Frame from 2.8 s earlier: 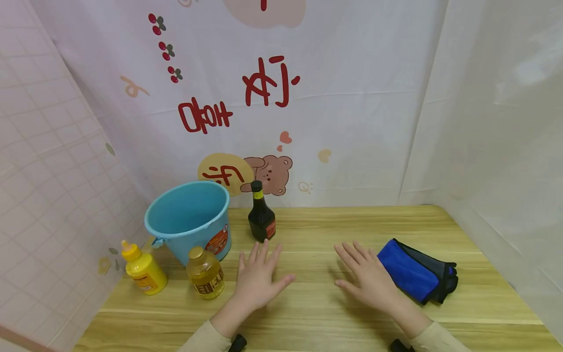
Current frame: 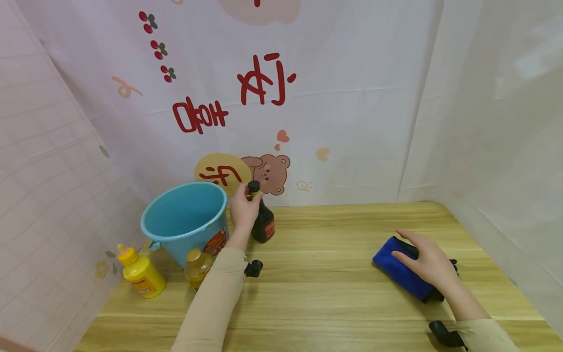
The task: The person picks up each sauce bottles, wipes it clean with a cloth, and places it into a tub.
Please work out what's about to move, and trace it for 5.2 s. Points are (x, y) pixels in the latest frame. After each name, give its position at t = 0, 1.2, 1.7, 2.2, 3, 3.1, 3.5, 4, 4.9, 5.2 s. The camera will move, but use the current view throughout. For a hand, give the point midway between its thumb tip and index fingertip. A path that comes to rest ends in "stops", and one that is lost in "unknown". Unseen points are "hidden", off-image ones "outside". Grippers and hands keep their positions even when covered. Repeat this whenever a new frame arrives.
dark soy sauce bottle: (262, 217) (295, 238) (304, 246) (310, 250) stops
left hand: (258, 189) (297, 210) (306, 219) (315, 222) stops
right hand: (398, 244) (389, 250) (388, 252) (387, 255) (387, 266) (387, 267) (387, 269) (388, 268) (391, 264) (387, 261)

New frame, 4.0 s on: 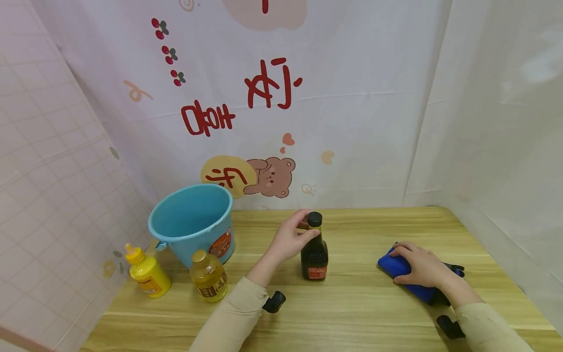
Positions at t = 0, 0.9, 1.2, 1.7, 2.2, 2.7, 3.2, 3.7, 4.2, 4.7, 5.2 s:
blue and black cloth: (413, 277) (414, 279) (409, 276) (388, 261) (367, 251) (353, 247) (345, 246) (343, 251) (346, 262) (351, 268) (353, 274)
right hand: (393, 271) (396, 268) (392, 264) (374, 249) (356, 238) (342, 235) (334, 234) (332, 242) (336, 258) (340, 265) (339, 276)

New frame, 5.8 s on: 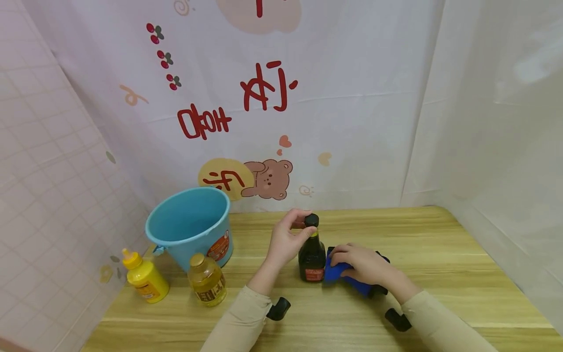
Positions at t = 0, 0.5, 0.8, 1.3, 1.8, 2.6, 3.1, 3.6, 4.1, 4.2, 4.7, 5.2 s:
blue and black cloth: (352, 274) (347, 248) (344, 245) (340, 247) (342, 258) (349, 264) (351, 274) (352, 277) (353, 278) (352, 277) (358, 274) (361, 265)
right hand: (337, 273) (336, 241) (332, 238) (330, 241) (332, 253) (339, 261) (337, 275) (334, 280) (334, 281) (334, 280) (343, 269) (349, 257)

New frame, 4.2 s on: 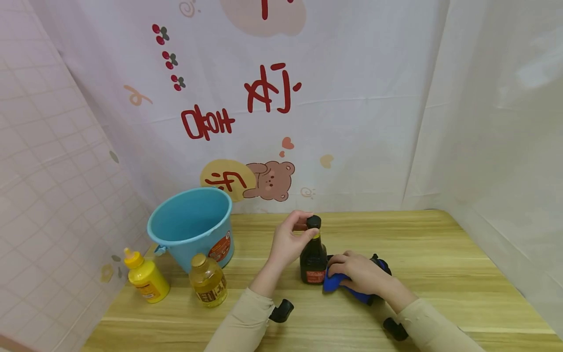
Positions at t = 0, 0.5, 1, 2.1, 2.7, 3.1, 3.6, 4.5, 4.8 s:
blue and black cloth: (354, 281) (360, 277) (362, 268) (364, 267) (362, 267) (360, 263) (352, 248) (342, 241) (340, 242)
right hand: (335, 283) (344, 272) (351, 260) (353, 258) (351, 257) (349, 255) (342, 240) (332, 232) (331, 236)

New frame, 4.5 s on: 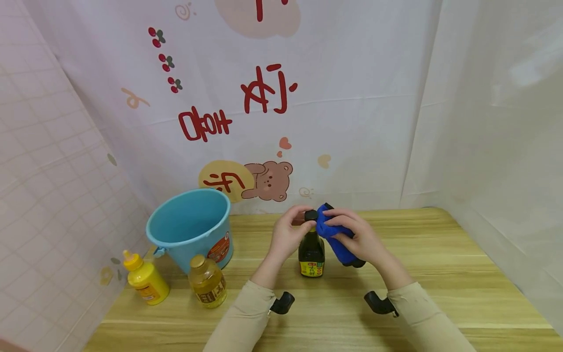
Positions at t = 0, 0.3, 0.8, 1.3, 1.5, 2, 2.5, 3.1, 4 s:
blue and black cloth: (340, 240) (338, 241) (340, 253) (345, 260) (346, 262) (349, 266) (350, 273) (351, 245) (338, 243)
right hand: (330, 231) (329, 235) (330, 247) (335, 256) (336, 258) (338, 265) (335, 276) (342, 240) (330, 237)

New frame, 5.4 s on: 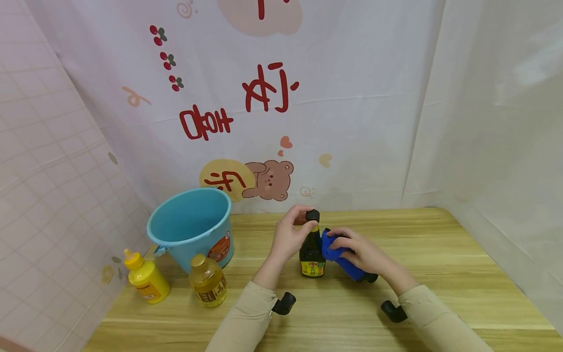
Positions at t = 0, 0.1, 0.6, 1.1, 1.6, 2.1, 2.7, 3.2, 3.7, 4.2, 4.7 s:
blue and black cloth: (347, 258) (347, 259) (350, 266) (351, 269) (350, 272) (354, 276) (363, 268) (367, 266) (365, 265) stops
right hand: (337, 254) (338, 255) (339, 263) (338, 269) (336, 275) (337, 280) (350, 262) (357, 257) (355, 256) (356, 253) (355, 252)

